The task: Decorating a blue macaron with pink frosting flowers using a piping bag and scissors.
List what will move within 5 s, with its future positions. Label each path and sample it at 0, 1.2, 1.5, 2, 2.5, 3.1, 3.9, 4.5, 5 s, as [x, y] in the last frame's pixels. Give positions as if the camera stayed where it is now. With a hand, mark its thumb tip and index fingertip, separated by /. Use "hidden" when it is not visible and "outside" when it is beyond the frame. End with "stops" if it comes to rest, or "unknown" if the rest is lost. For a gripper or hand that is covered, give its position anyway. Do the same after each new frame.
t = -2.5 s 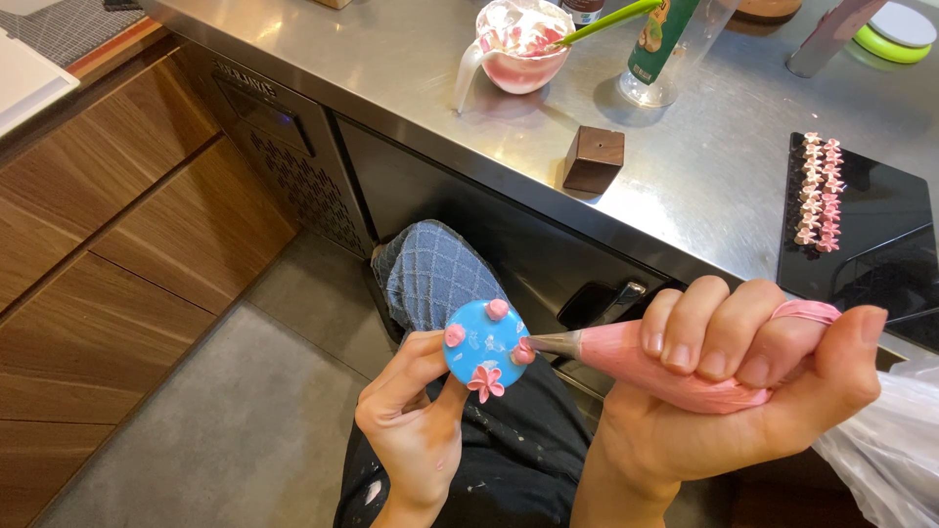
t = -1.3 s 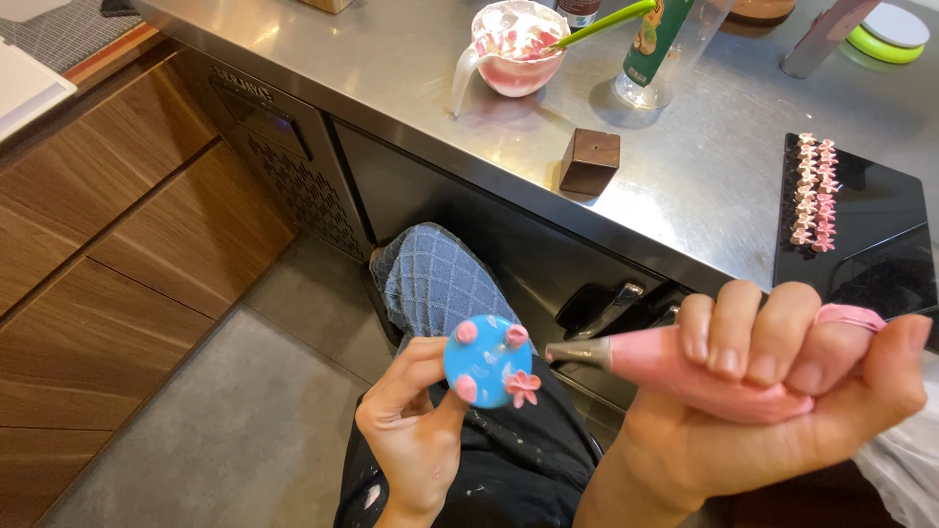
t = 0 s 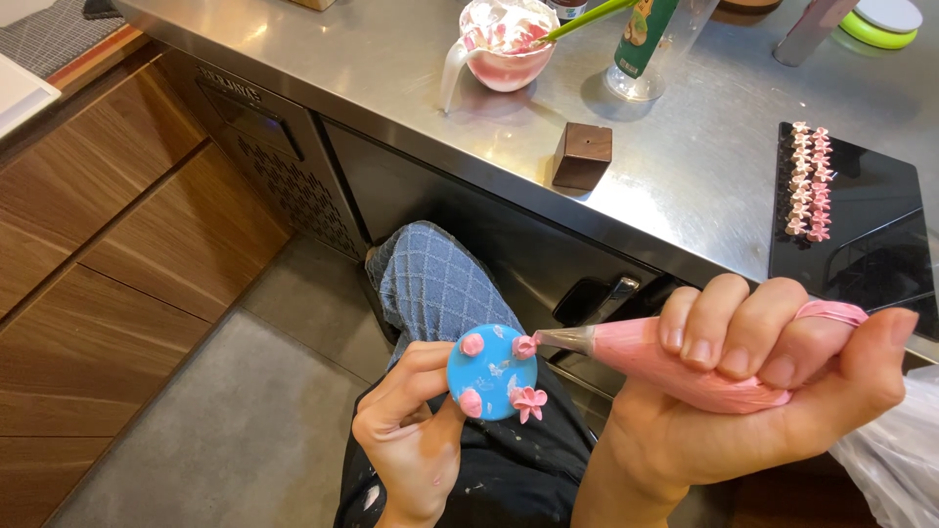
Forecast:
blue flower nail disc with pink frosting flowers: [491, 373] [493, 374] [491, 374] [485, 367] [512, 376] [520, 381] stops
piping bag of pink frosting: [697, 364] [687, 365] [685, 365] [696, 385] [711, 356] [682, 364] [688, 360] [683, 365] [681, 366]
left hand: [480, 385]/[477, 381] [483, 383]/[476, 386] [480, 385]/[476, 386] [476, 375]/[472, 384] [502, 381]/[493, 396] [501, 380]/[499, 396] stops
right hand: [897, 325]/[768, 401] [887, 332]/[753, 399] [882, 333]/[743, 401] [896, 355]/[763, 433] [920, 338]/[782, 388] [880, 321]/[746, 388] stops

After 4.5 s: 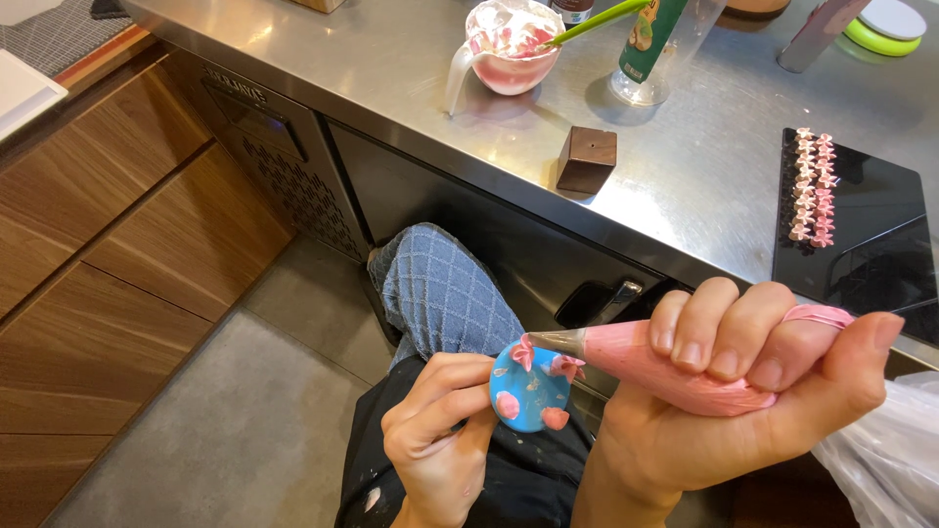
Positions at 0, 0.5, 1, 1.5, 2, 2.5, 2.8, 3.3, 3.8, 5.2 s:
blue flower nail disc with pink frosting flowers: [530, 386] [529, 386] [527, 384] [516, 368] [518, 366] [513, 366] [514, 366] [513, 366] [516, 366] [507, 363]
piping bag of pink frosting: [690, 368] [687, 370] [689, 377] [718, 382] [665, 369] [644, 373] [651, 372] [650, 372] [652, 374] [690, 407]
left hand: [513, 387]/[509, 399] [513, 385]/[508, 402] [512, 385]/[508, 400] [504, 371]/[499, 382] [507, 371]/[503, 373] [499, 370]/[497, 374] [498, 370]/[494, 377] [499, 370]/[496, 377] [505, 373]/[500, 374] [494, 368]/[488, 378]
right hand: [887, 332]/[754, 396] [886, 330]/[754, 398] [890, 338]/[758, 415] [926, 348]/[790, 405] [844, 321]/[729, 399] [815, 312]/[709, 396] [824, 315]/[716, 393] [824, 316]/[713, 397] [825, 320]/[716, 403] [887, 342]/[778, 429]

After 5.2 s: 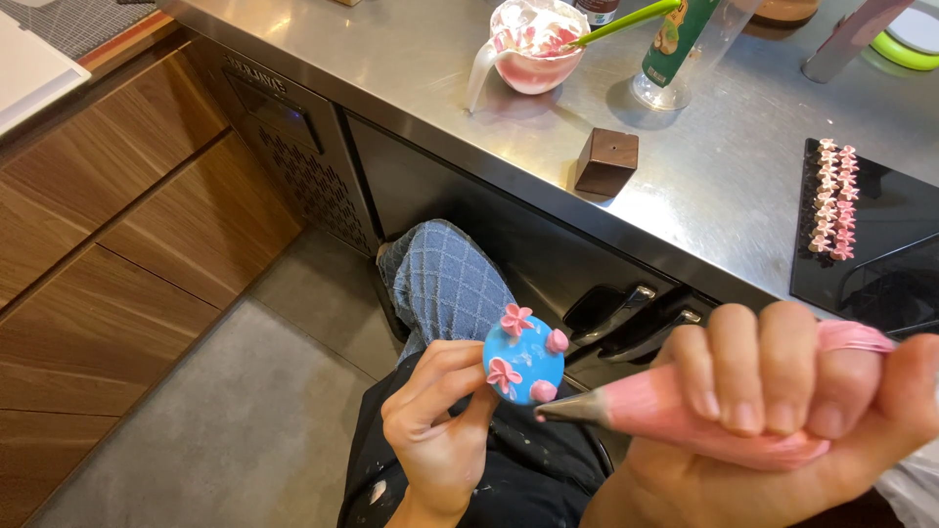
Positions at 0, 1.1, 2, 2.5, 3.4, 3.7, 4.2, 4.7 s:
blue flower nail disc with pink frosting flowers: [524, 361] [504, 343] [504, 346] [502, 348] stops
piping bag of pink frosting: [719, 412] [674, 390] [682, 385] [680, 389] [681, 394] [695, 403] [724, 388] [702, 389]
left hand: [510, 366]/[504, 375] [492, 354]/[487, 363] [495, 356]/[489, 368] [500, 357]/[491, 367] [499, 359]/[487, 370] [493, 356]/[486, 360] [487, 353]/[483, 351] [485, 357]/[486, 359]
right hand: [933, 354]/[811, 438] [862, 333]/[735, 412] [877, 333]/[746, 410] [872, 338]/[745, 413] [876, 343]/[749, 417] [891, 347]/[763, 437] outside/[790, 426] [910, 353]/[764, 422]

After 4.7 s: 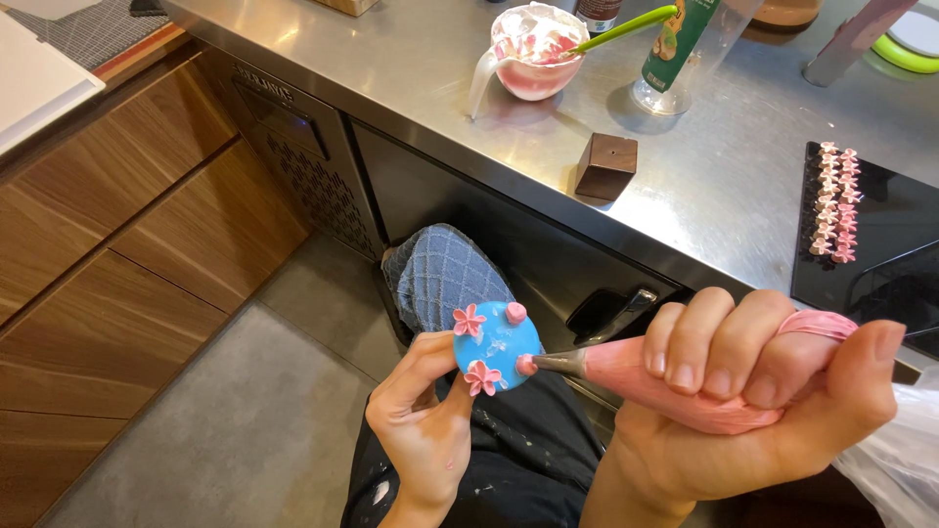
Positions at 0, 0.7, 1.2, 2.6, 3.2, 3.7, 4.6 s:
blue flower nail disc with pink frosting flowers: [496, 345] [495, 345] [495, 346] [493, 344] [494, 351] [501, 360] [506, 361]
piping bag of pink frosting: [693, 383] [695, 375] [689, 370] [686, 375] [721, 367] [699, 362] [707, 359]
left hand: [484, 355]/[485, 356] [484, 357]/[482, 357] [488, 358]/[482, 362] [486, 357]/[482, 363] [491, 367]/[484, 361] [495, 374]/[489, 366] [496, 374]/[493, 371]
right hand: [889, 344]/[753, 415] [887, 336]/[758, 414] [875, 331]/[750, 401] [873, 333]/[748, 407] [914, 324]/[795, 391] [895, 329]/[767, 396] [902, 329]/[774, 391]

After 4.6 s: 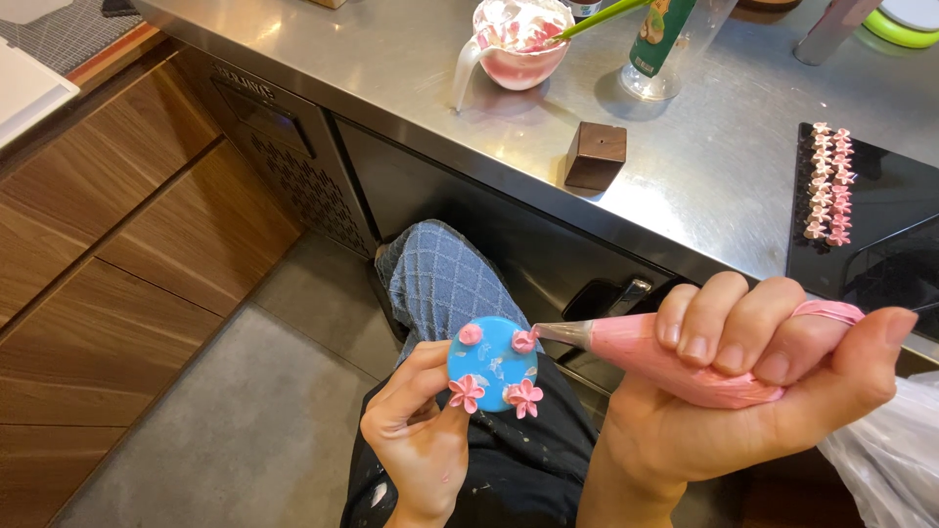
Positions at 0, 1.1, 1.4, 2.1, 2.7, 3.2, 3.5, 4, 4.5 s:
blue flower nail disc with pink frosting flowers: [493, 364] [495, 367] [494, 368] [486, 360] [524, 378] [524, 377] [525, 379] stops
piping bag of pink frosting: [694, 359] [685, 358] [684, 360] [715, 391] [698, 363] [680, 361] [690, 361] [688, 358] [682, 361]
left hand: [482, 377]/[480, 374] [482, 381]/[482, 378] [483, 378]/[481, 377] [482, 375]/[474, 374] [506, 379]/[504, 394] stops
right hand: [895, 327]/[764, 391] [879, 324]/[752, 390] [882, 326]/[751, 391] [922, 360]/[794, 425] [907, 334]/[770, 390] [880, 321]/[748, 383] [898, 326]/[758, 382] [889, 327]/[753, 382] [881, 328]/[746, 384]

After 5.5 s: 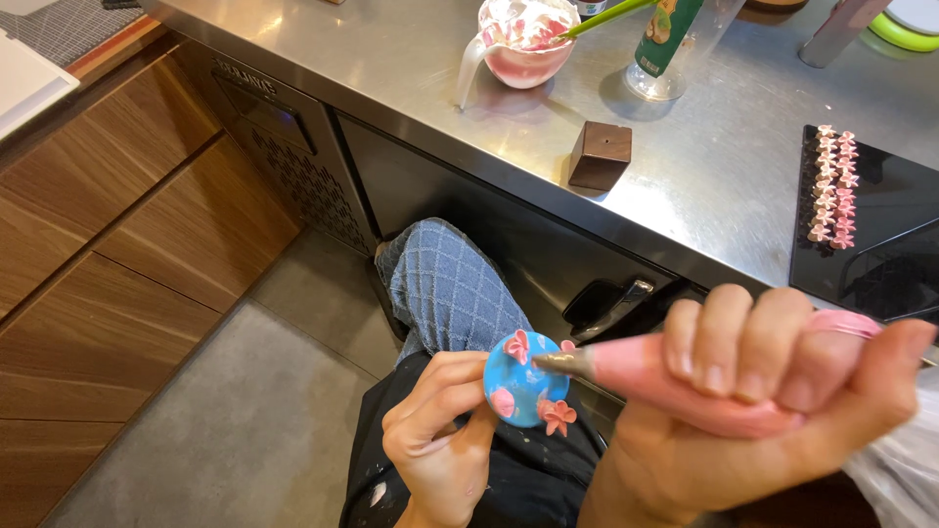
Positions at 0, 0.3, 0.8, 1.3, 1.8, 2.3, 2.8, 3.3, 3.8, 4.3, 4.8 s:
blue flower nail disc with pink frosting flowers: [527, 380] [516, 365] [524, 369] [522, 368] [521, 369] [520, 369] [519, 368] [518, 368] [518, 367] [502, 352] [504, 348]
piping bag of pink frosting: [704, 381] [758, 400] [675, 377] [655, 382] [665, 378] [656, 378] [654, 381] [653, 384] [668, 403] [733, 412] [680, 403]
left hand: [511, 382]/[506, 399] [501, 367]/[501, 374] [512, 371]/[507, 377] [507, 371]/[505, 377] [508, 372]/[505, 377] [504, 371]/[501, 378] [504, 372]/[501, 380] [503, 372]/[498, 386] [494, 368]/[495, 387] [490, 360]/[485, 362] [482, 358]/[486, 370]
right hand: [917, 334]/[777, 417] [929, 372]/[860, 427] [878, 334]/[744, 400] [842, 323]/[724, 407] [860, 329]/[735, 403] [841, 321]/[724, 402] [840, 320]/[725, 403] [842, 324]/[724, 405] [866, 334]/[746, 433] outside/[822, 445] [893, 364]/[743, 441]

